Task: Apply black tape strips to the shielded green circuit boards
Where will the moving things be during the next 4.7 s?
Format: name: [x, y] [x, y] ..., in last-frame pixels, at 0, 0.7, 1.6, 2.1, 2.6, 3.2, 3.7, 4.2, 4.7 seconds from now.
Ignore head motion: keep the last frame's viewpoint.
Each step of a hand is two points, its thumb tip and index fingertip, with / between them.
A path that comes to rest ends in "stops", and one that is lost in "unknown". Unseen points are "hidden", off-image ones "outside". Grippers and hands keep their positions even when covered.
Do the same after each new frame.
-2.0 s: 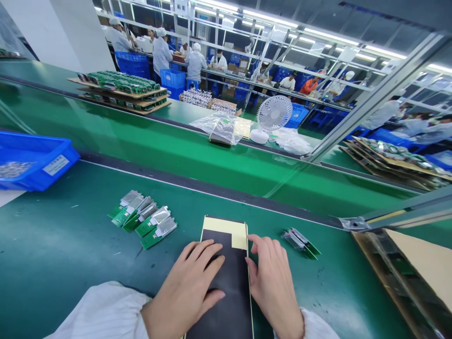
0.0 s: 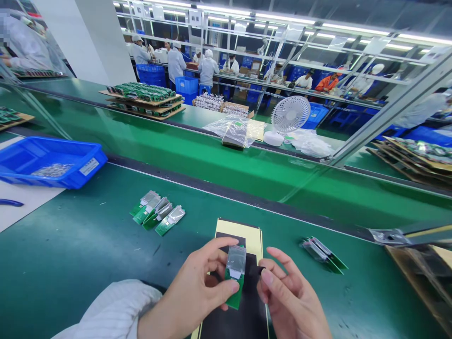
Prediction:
black tape strip: [260, 270] [238, 276] [238, 278] [237, 279] [237, 281] [237, 285] [236, 275] stops
left hand: [239, 285]/[240, 243] [238, 293]/[242, 247] [243, 276]/[241, 250] [242, 271]/[247, 251] [235, 272]/[243, 247] [233, 281]/[243, 253] [239, 280]/[241, 243] [238, 277]/[241, 242] [238, 271]/[240, 243]
right hand: [265, 267]/[268, 248] [249, 272]/[264, 263] [247, 274]/[260, 264] [238, 272]/[239, 271] [241, 276]/[239, 267] [241, 276]/[241, 283] [243, 271]/[239, 264] [237, 278]/[240, 275] [239, 273]/[240, 278]

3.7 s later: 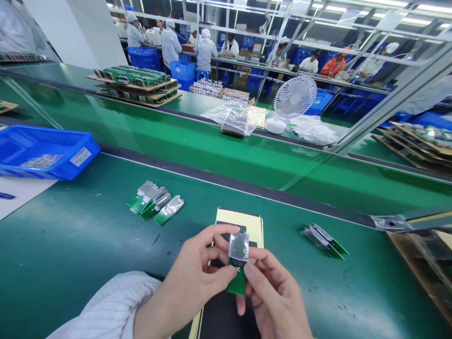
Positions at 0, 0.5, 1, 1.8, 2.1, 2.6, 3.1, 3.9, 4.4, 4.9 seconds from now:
shielded green circuit board: [238, 262] [238, 263] [240, 266] [240, 267] [240, 270] [238, 267] [259, 264] [323, 247] stops
black tape strip: [237, 264] [238, 265] [240, 265] [240, 268] [240, 271] [237, 267] [261, 267] hidden hidden hidden
left hand: [240, 269]/[242, 232] [239, 266]/[242, 231] [240, 259]/[241, 232] [240, 263]/[241, 238] [240, 266]/[240, 241] [237, 259]/[237, 236] [234, 271]/[229, 222] [223, 254]/[230, 248] [221, 267]/[231, 242] [221, 267]/[231, 242]
right hand: [244, 260]/[240, 252] [239, 266]/[241, 263] [241, 262]/[241, 266] [238, 264]/[240, 268] [234, 266]/[239, 270] [255, 251]/[242, 252] [267, 253]/[268, 255] [325, 246]/[327, 242] [254, 232]/[247, 218] [255, 232]/[245, 217]

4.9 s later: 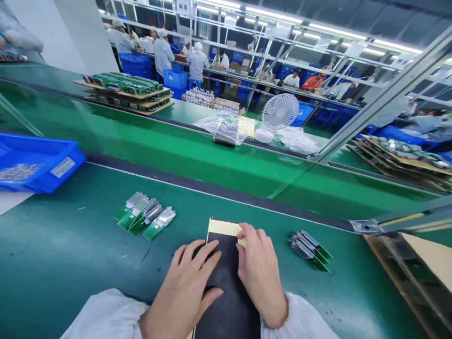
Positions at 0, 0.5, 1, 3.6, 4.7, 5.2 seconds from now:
shielded green circuit board: [160, 223] [160, 223] [160, 223] [160, 223] [229, 276] [231, 275]
right hand: [247, 242]/[236, 227] [245, 236]/[238, 223] [244, 231]/[239, 218] unknown

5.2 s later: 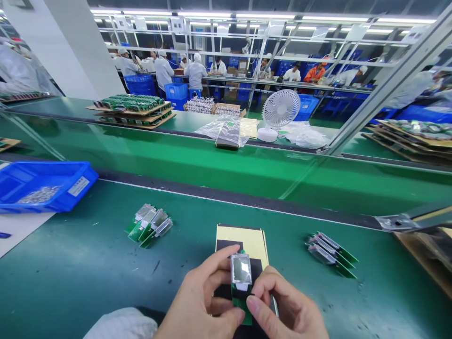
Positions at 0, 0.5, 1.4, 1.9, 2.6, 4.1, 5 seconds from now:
left hand: [239, 317]/[243, 247] [247, 305]/[244, 248] [242, 286]/[239, 258] [243, 289]/[239, 256] [239, 286]/[238, 248] [243, 287]/[242, 251] [244, 283]/[239, 254]

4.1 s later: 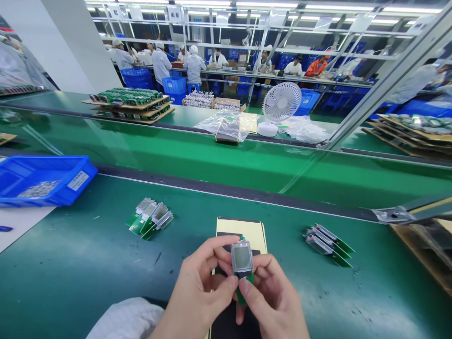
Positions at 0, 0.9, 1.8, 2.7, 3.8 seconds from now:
shielded green circuit board: [243, 270] [241, 273] [295, 257] [325, 256] [325, 256]
left hand: [242, 275]/[241, 241] [244, 271]/[238, 245] [226, 267]/[225, 235] [224, 278]/[231, 253] [224, 282]/[231, 257]
right hand: [242, 273]/[247, 272] [246, 273]/[248, 274] [297, 257]/[297, 255] [254, 248]/[243, 233] [249, 238]/[241, 227]

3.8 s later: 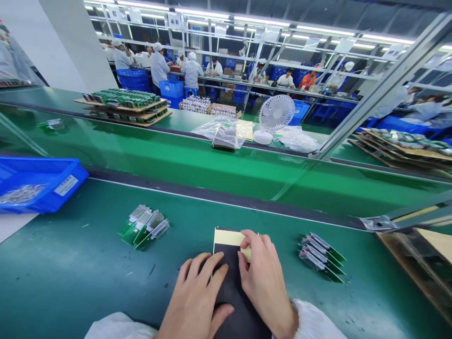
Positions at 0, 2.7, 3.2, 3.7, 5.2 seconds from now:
shielded green circuit board: [155, 234] [224, 271] [231, 278] [231, 279] [233, 284]
left hand: [222, 294]/[228, 267] [231, 279]/[224, 235] [228, 311]/[234, 242] [234, 293]/[233, 243] [236, 284]/[234, 249]

